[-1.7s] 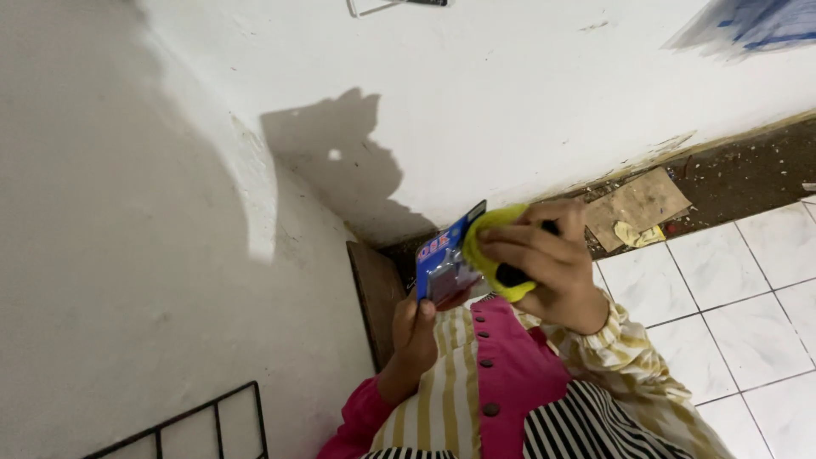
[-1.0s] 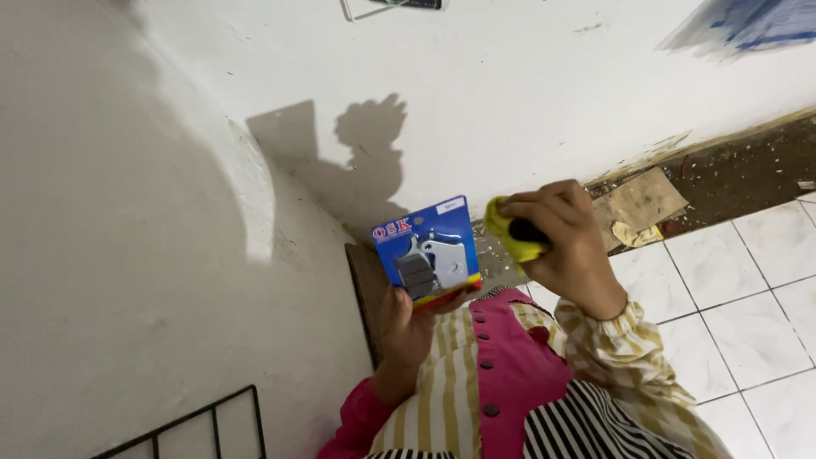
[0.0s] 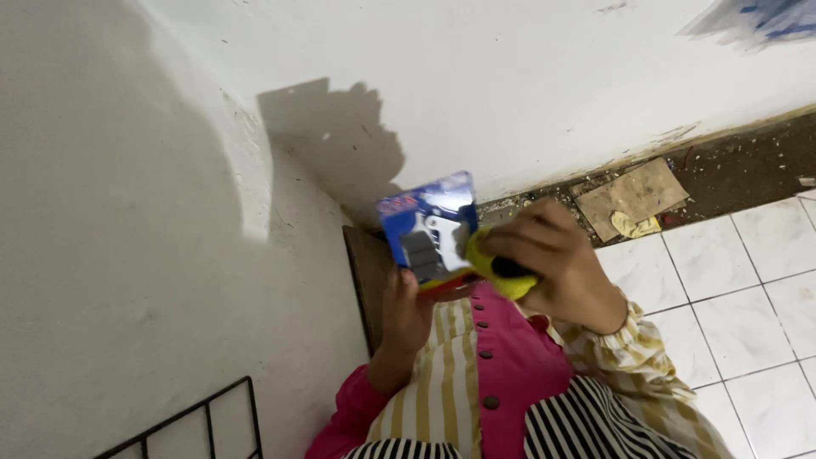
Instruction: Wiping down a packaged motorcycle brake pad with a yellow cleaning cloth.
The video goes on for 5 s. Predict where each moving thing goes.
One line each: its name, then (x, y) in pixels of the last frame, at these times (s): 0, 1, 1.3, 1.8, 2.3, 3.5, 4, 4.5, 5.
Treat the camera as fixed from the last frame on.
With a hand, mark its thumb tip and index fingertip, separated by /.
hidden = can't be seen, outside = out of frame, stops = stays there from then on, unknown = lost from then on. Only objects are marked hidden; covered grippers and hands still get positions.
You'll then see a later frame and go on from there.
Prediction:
blue brake pad package: (430, 235) (460, 249) (449, 241) (427, 228) (432, 230) (464, 237) (432, 226) (428, 231) (452, 249)
yellow cleaning cloth: (501, 264) (503, 240) (488, 255) (492, 294) (548, 255) (545, 249) (521, 238) (534, 217) (509, 241)
left hand: (406, 275)/(420, 256) (441, 284)/(467, 277) (429, 281)/(454, 276) (398, 269)/(419, 249) (407, 274)/(426, 248) (457, 279)/(443, 269) (398, 264)/(424, 231) (432, 271)/(424, 242) (469, 286)/(460, 267)
right hand: (489, 271)/(483, 246) (485, 255)/(482, 224) (482, 276)/(470, 244) (499, 298)/(472, 283) (525, 257)/(536, 221) (526, 245)/(551, 210) (549, 200)/(515, 204) (529, 250)/(533, 201) (504, 251)/(511, 224)

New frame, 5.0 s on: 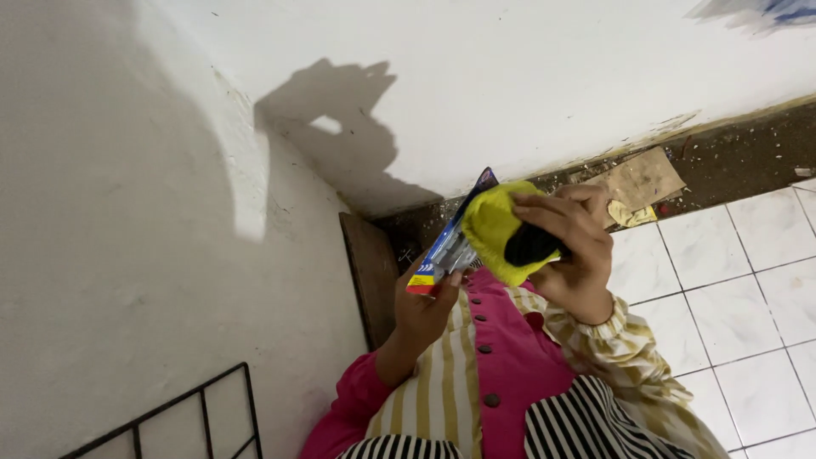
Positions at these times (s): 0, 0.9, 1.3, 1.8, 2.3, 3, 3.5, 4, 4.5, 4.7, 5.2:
blue brake pad package: (450, 241) (449, 247) (441, 262) (454, 248) (452, 245) (457, 226) (442, 236) (443, 238) (450, 231) (440, 243) (444, 229)
yellow cleaning cloth: (510, 233) (505, 238) (494, 249) (512, 224) (510, 222) (477, 264) (552, 197) (495, 233) (478, 267) (512, 220) (554, 243)
left hand: (467, 278)/(458, 259) (461, 283)/(458, 265) (461, 282)/(457, 251) (465, 281)/(463, 266) (458, 280)/(456, 262) (463, 275)/(458, 261) (447, 265)/(442, 278) (466, 288)/(458, 277) (464, 286)/(457, 278) (467, 285)/(457, 282) (458, 276)/(440, 246)
right hand: (504, 243)/(512, 216) (504, 263)/(487, 232) (493, 282)/(477, 255) (500, 242)/(494, 218) (515, 270)/(496, 215) (505, 307)/(467, 256) (567, 206)/(556, 164) (498, 285)/(478, 235) (489, 291)/(464, 256) (522, 245)/(498, 216) (571, 230)/(534, 220)

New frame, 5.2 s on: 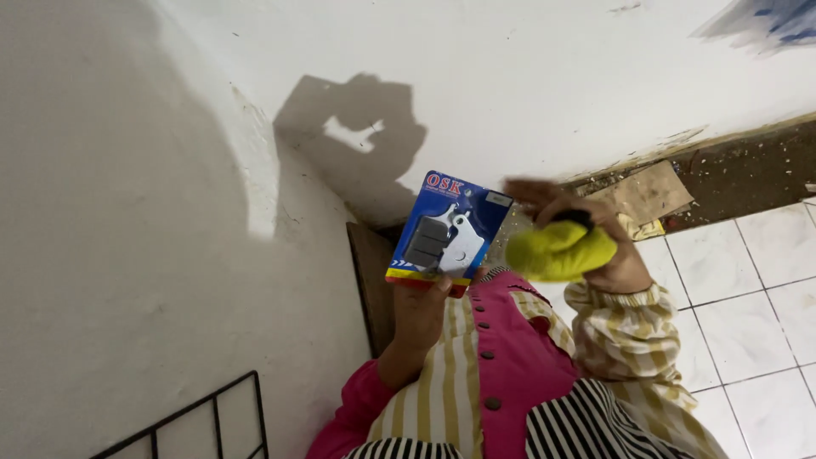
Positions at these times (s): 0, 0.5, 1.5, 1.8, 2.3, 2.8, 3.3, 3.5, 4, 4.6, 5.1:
blue brake pad package: (449, 235) (448, 238) (447, 259) (434, 277) (448, 258) (456, 242) (438, 254) (442, 245) stops
yellow cleaning cloth: (558, 250) (525, 245) (494, 233) (480, 260) (509, 224) (523, 212) (526, 272) (483, 285) (492, 266) (467, 314) (461, 323)
left hand: (463, 281)/(445, 251) (389, 283)/(445, 258) (424, 299)/(441, 268) (437, 297)/(433, 287) (400, 298)/(440, 251) (404, 277)/(446, 246) (413, 320)/(437, 265) (441, 323)/(451, 289) (439, 313)/(448, 287) (440, 322)/(445, 293) (411, 313)/(450, 249)
right hand: (575, 237)/(539, 227) (543, 302)/(514, 222) (498, 264)/(492, 212) (482, 290)/(478, 244) (508, 269)/(507, 205) (526, 229)/(527, 193) (536, 301)/(521, 238) (498, 301)/(489, 255) (495, 306)/(494, 248) (476, 313)/(468, 276) (468, 321)/(451, 291)

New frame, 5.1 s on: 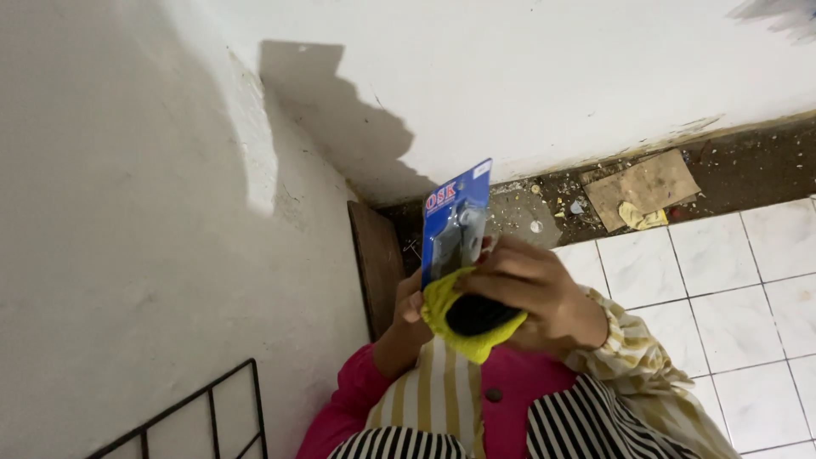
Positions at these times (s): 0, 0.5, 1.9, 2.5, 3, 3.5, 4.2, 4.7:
blue brake pad package: (455, 232) (454, 226) (454, 214) (454, 217) (443, 223) (449, 226) (446, 222) (430, 226)
yellow cleaning cloth: (471, 312) (482, 301) (477, 282) (475, 282) (465, 303) (465, 289) (572, 220) (497, 255)
left hand: (417, 299)/(460, 234) (425, 292)/(450, 228) (462, 291)/(465, 240) (457, 286)/(461, 239) (430, 290)/(458, 243) (413, 281)/(423, 245) (420, 262)/(436, 226) (428, 262)/(445, 260)
right hand: (478, 311)/(460, 279) (487, 303)/(477, 263) (490, 302)/(478, 254) (496, 297)/(474, 257) (486, 308)/(468, 268) (467, 297)/(462, 257) (554, 219)/(572, 201) (489, 271)/(502, 227)

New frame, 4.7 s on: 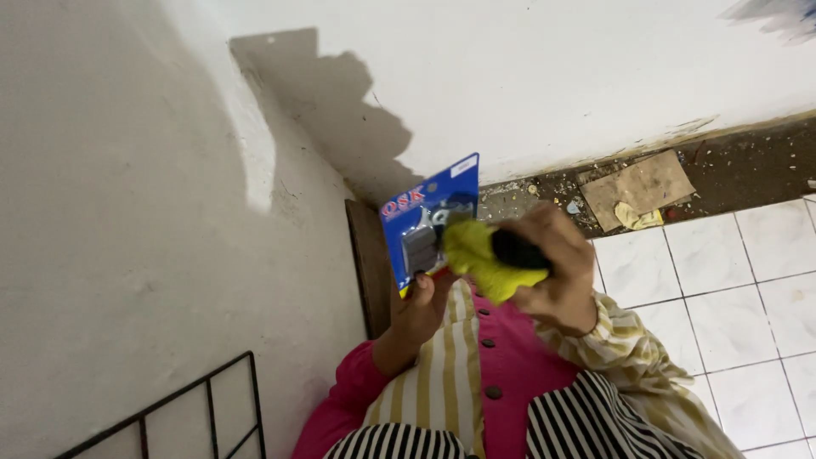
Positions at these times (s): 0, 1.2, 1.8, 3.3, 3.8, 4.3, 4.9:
blue brake pad package: (428, 228) (441, 230) (438, 233) (450, 221) (456, 227) (458, 216) (444, 225)
yellow cleaning cloth: (495, 256) (499, 259) (495, 261) (494, 258) (501, 233) (480, 266) (568, 192)
left hand: (427, 264)/(444, 262) (435, 282)/(427, 267) (443, 283)/(425, 252) (426, 284)/(431, 231) (451, 285)/(448, 230) (435, 283)/(439, 229) (413, 260)/(428, 232)
right hand: (487, 271)/(500, 228) (493, 276)/(504, 235) (491, 278)/(498, 229) (487, 278)/(496, 230) (492, 253)/(504, 207) (478, 279)/(482, 236) (549, 187)/(570, 180)

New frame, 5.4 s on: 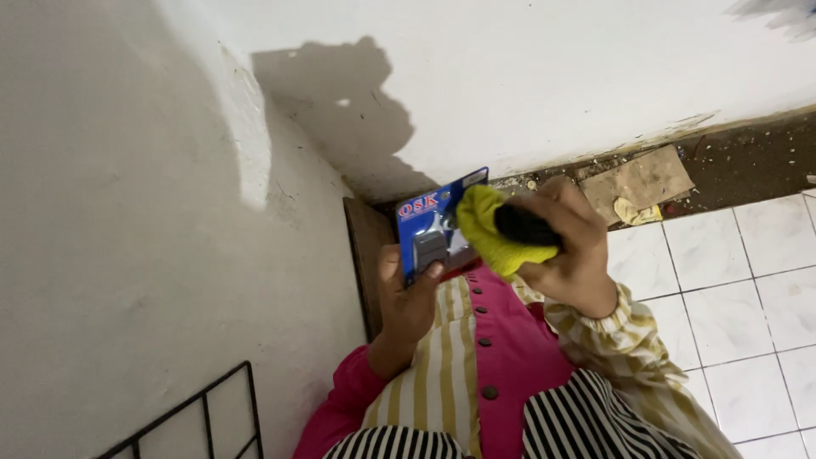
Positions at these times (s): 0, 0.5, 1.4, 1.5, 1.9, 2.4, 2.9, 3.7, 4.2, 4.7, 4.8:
blue brake pad package: (440, 231) (446, 250) (451, 240) (440, 238) (425, 228) (412, 222) (424, 218) (417, 231) (406, 225) (394, 223) (391, 226)
yellow cleaning cloth: (504, 231) (518, 235) (513, 224) (500, 246) (491, 260) (470, 277) (487, 266) (520, 273) (516, 266) (517, 248) (511, 244)
left hand: (434, 269)/(416, 252) (464, 281)/(457, 248) (459, 276)/(449, 239) (460, 275)/(451, 236) (434, 274)/(424, 244) (421, 270)/(410, 239) (431, 256)/(410, 221) (428, 253)/(414, 233) (415, 247)/(397, 219) (385, 242)/(396, 217) (388, 249)/(393, 222)
right hand: (490, 248)/(510, 203) (506, 252)/(521, 202) (508, 254)/(517, 198) (499, 262)/(501, 216) (488, 265)/(489, 232) (472, 281)/(468, 241) (487, 271)/(486, 241) (523, 288)/(500, 262) (520, 282)/(503, 255) (505, 264)/(512, 221) (492, 264)/(504, 215)

